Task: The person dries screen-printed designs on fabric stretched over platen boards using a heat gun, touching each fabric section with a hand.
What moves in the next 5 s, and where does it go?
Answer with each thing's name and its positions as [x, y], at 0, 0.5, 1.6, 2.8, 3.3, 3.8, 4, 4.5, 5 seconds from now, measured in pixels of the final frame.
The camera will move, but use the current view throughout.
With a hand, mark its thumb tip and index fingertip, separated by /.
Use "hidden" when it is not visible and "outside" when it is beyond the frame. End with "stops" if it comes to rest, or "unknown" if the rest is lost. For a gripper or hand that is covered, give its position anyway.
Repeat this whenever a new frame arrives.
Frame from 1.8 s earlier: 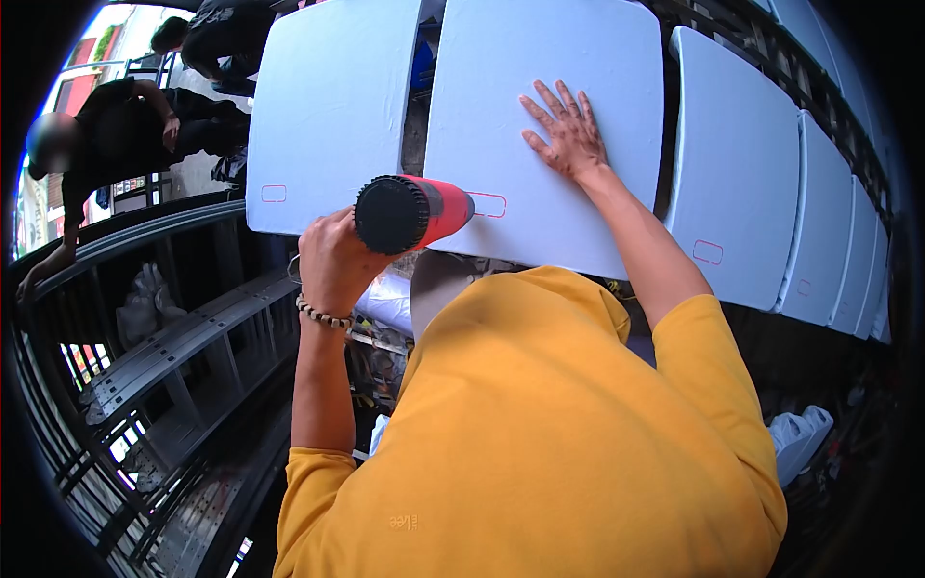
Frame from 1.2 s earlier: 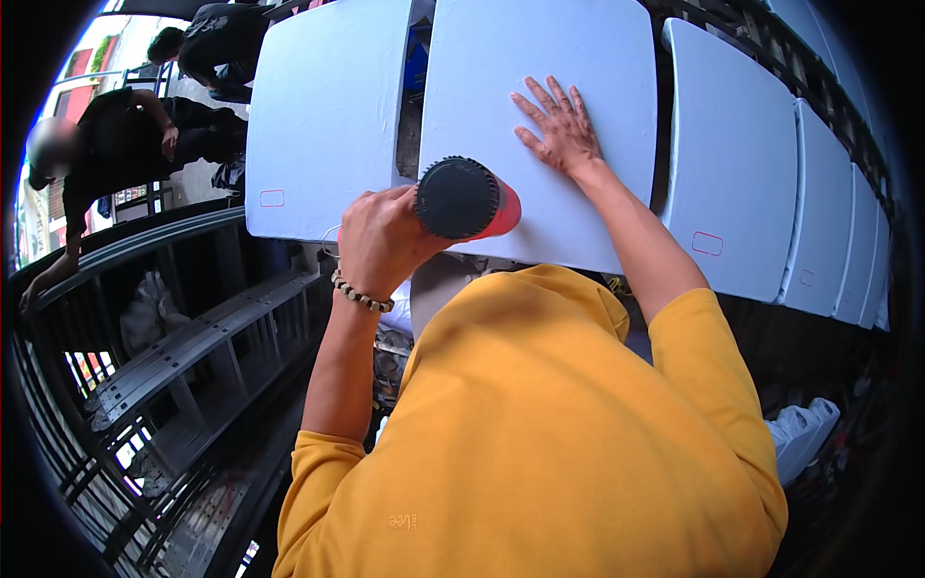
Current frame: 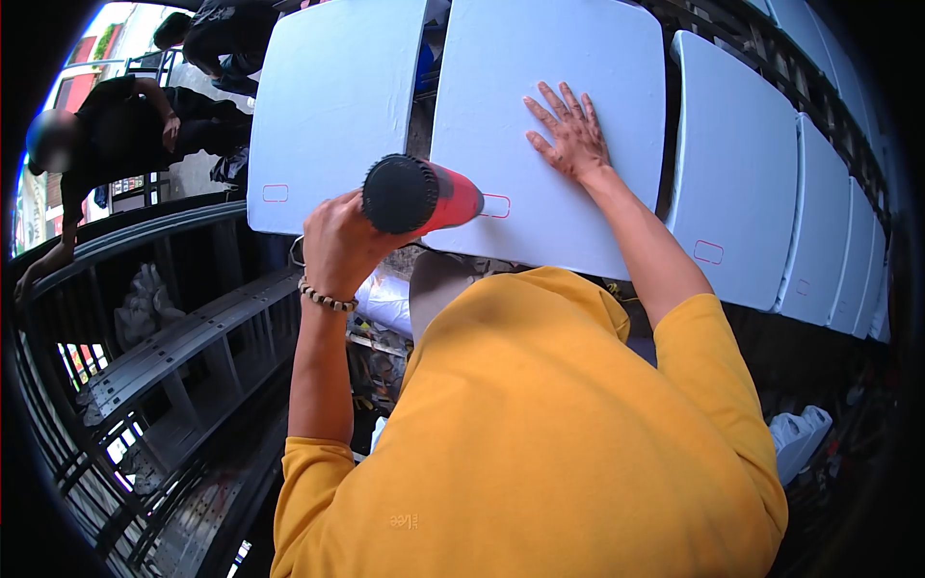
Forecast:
red and black heat gun: [421, 197] [400, 206] [460, 204] [203, 235] [218, 209] [218, 197] [219, 195] [156, 225] [204, 217]
left hand: [420, 226]/[390, 208] [397, 237]/[367, 217] [439, 230]/[420, 208] [212, 258]/[196, 252] [219, 227]/[207, 218] [217, 217]/[207, 206] [217, 215]/[206, 204] [151, 247]/[140, 235] [208, 235]/[197, 222]

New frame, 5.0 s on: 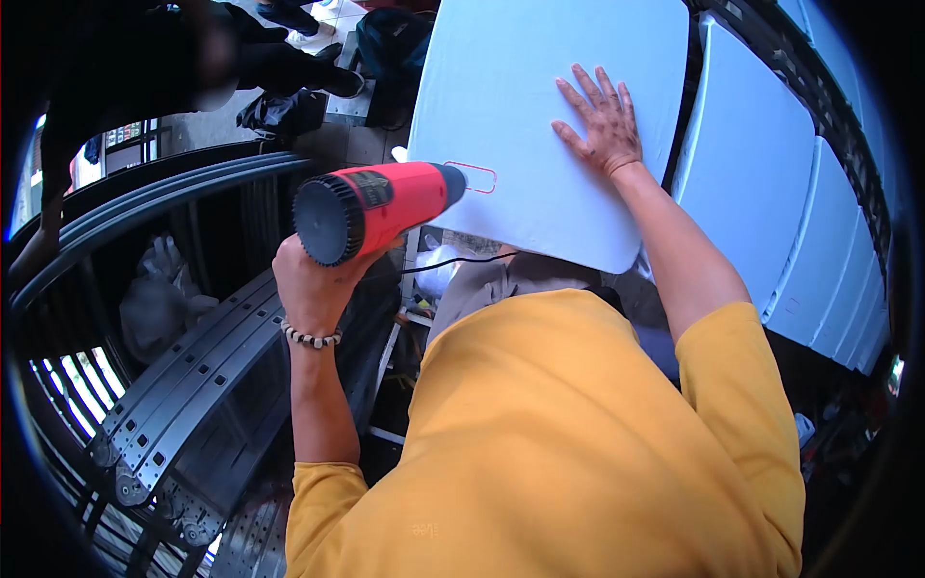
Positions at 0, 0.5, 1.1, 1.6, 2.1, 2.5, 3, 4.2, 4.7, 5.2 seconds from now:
red and black heat gun: [376, 207] [354, 195] [410, 177] [387, 182] [355, 202] [398, 201] [442, 191] [350, 194] [376, 197] [433, 190]
left hand: [389, 242]/[353, 214] [366, 227]/[334, 207] [415, 211]/[384, 190] [391, 220]/[358, 206] [370, 235]/[340, 218] [400, 236]/[366, 219] [426, 220]/[404, 203] [349, 223]/[319, 207] [369, 226]/[339, 211] [419, 221]/[394, 195]

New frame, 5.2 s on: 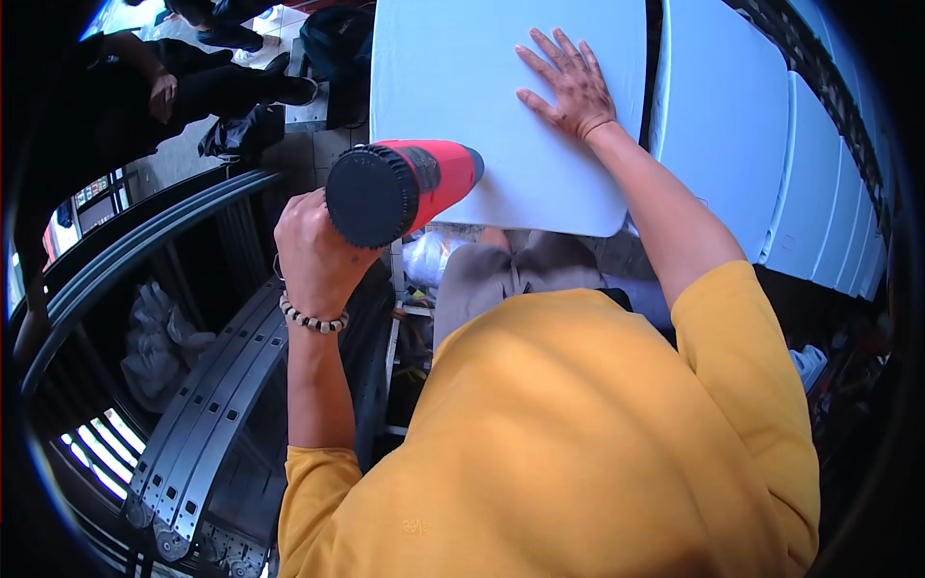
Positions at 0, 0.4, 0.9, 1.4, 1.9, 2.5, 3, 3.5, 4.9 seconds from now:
red and black heat gun: [402, 188] [406, 187] [313, 201] [383, 202] [825, 325] [826, 429] [734, 399] [693, 381] [663, 475]
left hand: [393, 223]/[362, 201] [389, 226]/[362, 206] [318, 234]/[287, 222] [387, 247]/[364, 213] [815, 354]/[800, 325] [815, 444]/[816, 419] [732, 394]/[743, 392] [730, 416]/[733, 400] [654, 454]/[665, 443]
right hand: [519, 92]/[517, 48] [518, 90]/[515, 47] [517, 91]/[515, 47] [559, 68]/[551, 69] [638, 338]/[631, 325] [717, 384]/[707, 383] [671, 429]/[678, 403] [632, 391]/[637, 372] [667, 500]/[678, 497]

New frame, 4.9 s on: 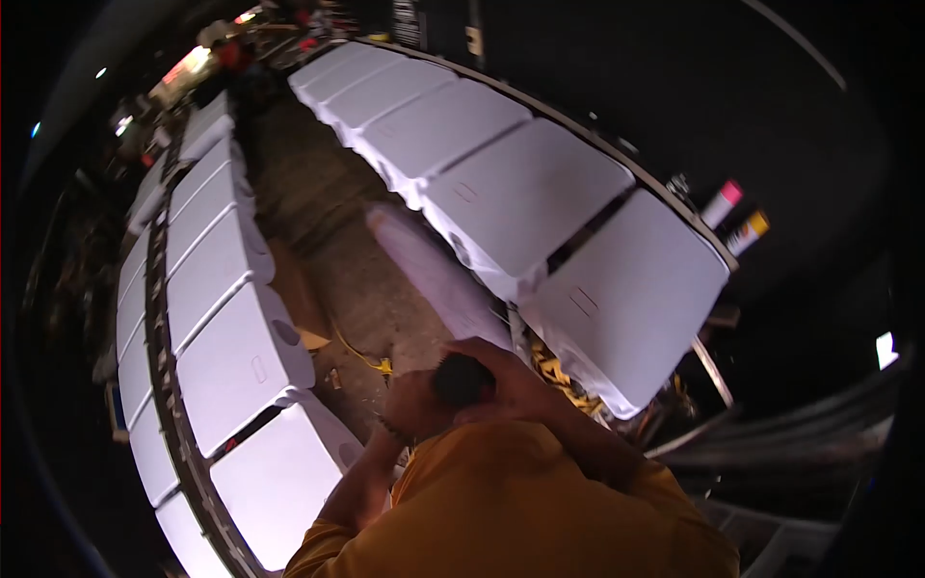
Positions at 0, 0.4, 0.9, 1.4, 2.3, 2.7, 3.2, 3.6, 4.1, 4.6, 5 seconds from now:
red and black heat gun: [464, 386] [409, 289] [571, 267] [555, 234] [558, 220] [597, 263] [610, 268] [606, 262] [575, 232] [593, 242] [572, 233]
left hand: [466, 401]/[450, 389] [399, 326]/[391, 291] [564, 290]/[552, 268] [547, 251]/[541, 228] [552, 247]/[540, 217] [591, 280]/[576, 257] [592, 271]/[591, 256] [596, 275]/[589, 253] [571, 254]/[563, 233] [587, 262]/[579, 243] [564, 252]/[563, 230]
right hand: [457, 414]/[450, 354] [621, 314]/[621, 314] [638, 310]/[653, 294] [640, 309]/[652, 291] [640, 310]/[652, 295] [626, 304]/[636, 282] stops

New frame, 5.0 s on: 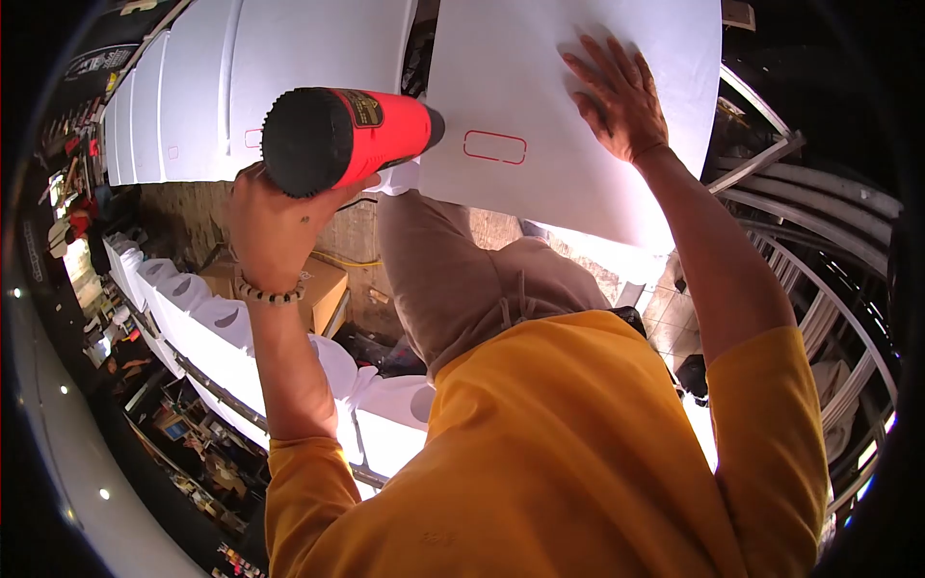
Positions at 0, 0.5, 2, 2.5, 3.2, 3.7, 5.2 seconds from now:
red and black heat gun: [350, 139] [463, 127] [471, 139] [368, 170] [278, 238] [174, 181] [180, 146]
left hand: [365, 185]/[326, 161] [454, 179]/[419, 147] [463, 192]/[419, 171] [383, 213]/[344, 194] [300, 283]/[262, 265] [186, 207]/[172, 204] [182, 166]/[164, 161]

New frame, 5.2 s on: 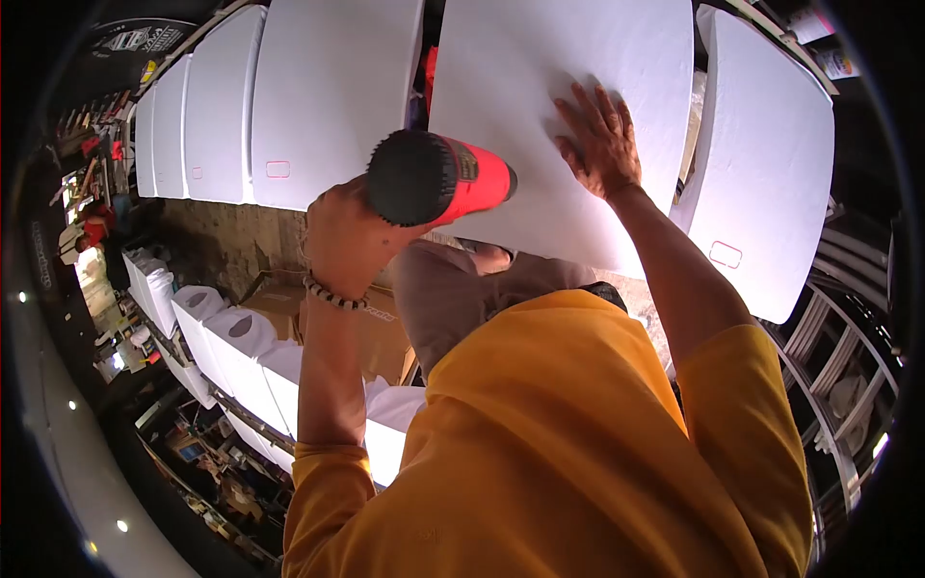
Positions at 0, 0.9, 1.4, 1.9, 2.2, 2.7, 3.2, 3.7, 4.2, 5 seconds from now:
red and black heat gun: [438, 181] [438, 179] [401, 189] [385, 216] [433, 216] [461, 213] [370, 220] [430, 214] [210, 217] [208, 186]
left hand: [438, 214]/[394, 196] [427, 208]/[391, 198] [401, 217]/[363, 210] [390, 244]/[353, 236] [422, 241]/[393, 236] [445, 237]/[413, 227] [376, 245]/[341, 240] [429, 251]/[391, 233] [222, 240]/[206, 240] [208, 206]/[195, 202]

